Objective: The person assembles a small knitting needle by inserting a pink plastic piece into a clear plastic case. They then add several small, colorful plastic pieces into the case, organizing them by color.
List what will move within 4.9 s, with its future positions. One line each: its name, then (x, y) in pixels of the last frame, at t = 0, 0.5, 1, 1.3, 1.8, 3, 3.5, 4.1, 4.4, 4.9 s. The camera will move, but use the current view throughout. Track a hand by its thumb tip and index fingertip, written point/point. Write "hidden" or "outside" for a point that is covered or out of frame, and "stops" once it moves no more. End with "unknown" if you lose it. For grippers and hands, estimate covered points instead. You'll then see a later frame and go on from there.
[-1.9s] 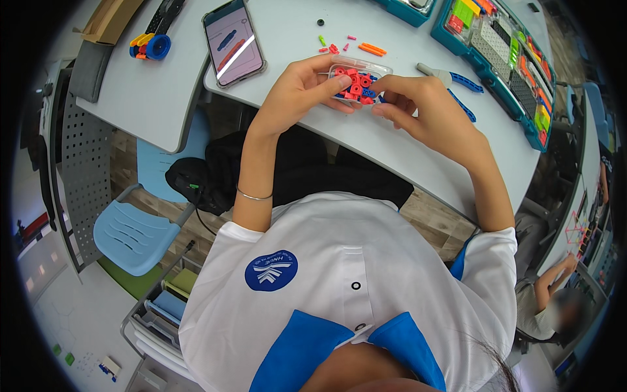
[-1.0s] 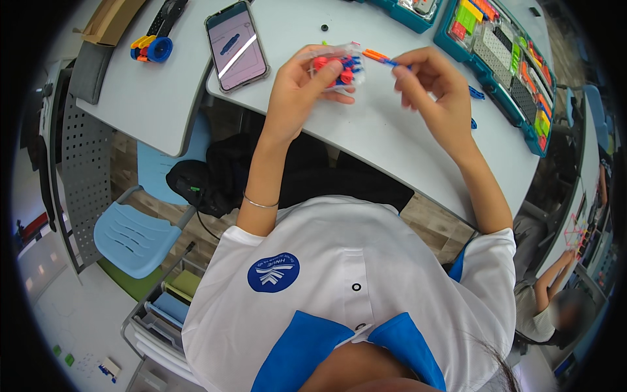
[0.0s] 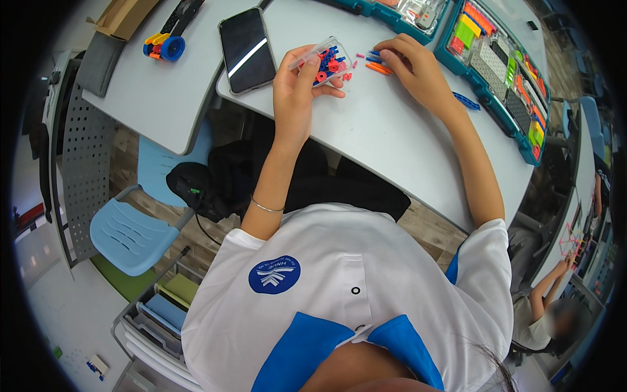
clear box of red and blue pieces: (325, 63) (343, 75) (338, 85) outside hidden hidden hidden hidden hidden hidden
left hand: (313, 55)/(324, 48) (321, 57)/(348, 56) (317, 58)/(344, 65) (321, 61)/(337, 56) (329, 72)/(335, 65) (331, 74)/(336, 70) (246, 71)/(239, 53) (224, 75)/(212, 55) (226, 79)/(217, 59) (226, 81)/(220, 61)
right hand: (382, 56)/(379, 48) (353, 98)/(345, 73) (351, 101)/(338, 82) outside outside (428, 12)/outside (422, 9)/outside (422, 5)/(423, 3) stops

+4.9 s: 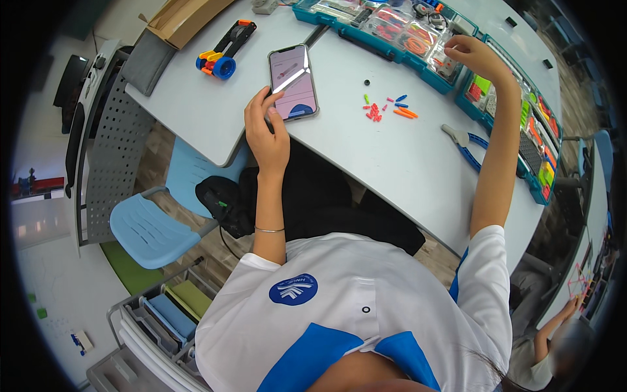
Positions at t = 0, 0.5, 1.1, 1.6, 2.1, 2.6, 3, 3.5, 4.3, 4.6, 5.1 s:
clear box of red gears and black pieces: hidden hidden hidden hidden (386, 26) (386, 127) (388, 127) (379, 138) (390, 131) stops
left hand: (271, 108)/(267, 89) (269, 111)/(262, 90) (309, 114)/(300, 91) (315, 120)/(310, 100) (321, 117)/(316, 97) (388, 139)/(382, 100) (389, 147)/(379, 110) (385, 158)/(378, 120) (386, 151)/(377, 101) (389, 152)/(380, 101) (392, 152)/(380, 99)
right hand: (445, 49)/(446, 48) (435, 32)/(436, 22) (408, 31)/(414, 16) (369, 37)/(373, 16) (371, 33)/(376, 15) (380, 119)/(373, 105) (397, 144)/(381, 104) (395, 139)/(391, 113) (388, 151)/(390, 135) (391, 150)/(388, 132) (393, 146)/(396, 134)

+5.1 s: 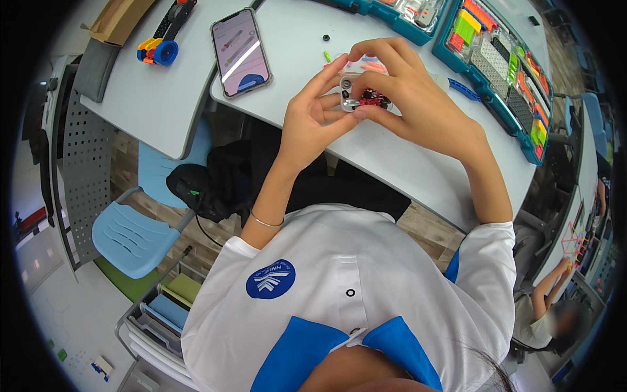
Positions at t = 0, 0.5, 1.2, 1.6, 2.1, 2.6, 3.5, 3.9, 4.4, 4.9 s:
clear box of red gears and black pieces: (364, 92) (366, 94) (364, 94) (364, 93) (360, 90) (332, 73) (339, 78) (351, 79) (359, 85) (352, 82)
thin grey rods: hidden hidden hidden hidden (397, 45) (399, 63) (399, 74) stops
small red gear: hidden hidden hidden hidden (417, 110) (417, 110) (417, 110) (399, 89) hidden hidden
left hand: (364, 114)/(344, 55) (361, 115)/(340, 52) (358, 114)/(334, 49) (361, 115)/(338, 52) (359, 112)/(328, 49) (343, 93)/(291, 46) (346, 98)/(301, 47) (356, 102)/(318, 45) (360, 106)/(330, 48) (359, 105)/(316, 44)
right hand: (364, 107)/(366, 94) (361, 112)/(370, 101) (359, 116)/(362, 105) (359, 84)/(358, 71) (413, 23)/(395, 22) (399, 44)/(397, 48) (415, 93)/(415, 79) (396, 98)/(397, 85) (378, 79)/(373, 54) (370, 106)/(359, 18)

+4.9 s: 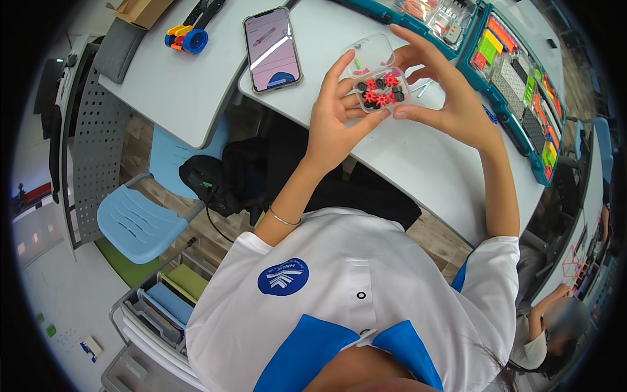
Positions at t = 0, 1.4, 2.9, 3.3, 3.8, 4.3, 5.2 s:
clear box of red gears and black pieces: (381, 90) (380, 98) (379, 97) (377, 87) (378, 85) (377, 87) (376, 76)
left hand: (385, 113)/(348, 49) (377, 95)/(375, 74) (375, 93)/(374, 74) (375, 98)/(372, 70) (375, 97)/(371, 68) (373, 93)/(370, 67) (379, 81)/(373, 59)
right hand: (396, 116)/(394, 30) (408, 116)/(408, 100) (395, 107)/(393, 94) (393, 104)/(387, 87) (385, 102)/(388, 85) (384, 99)/(385, 84) (405, 87)/(403, 79)

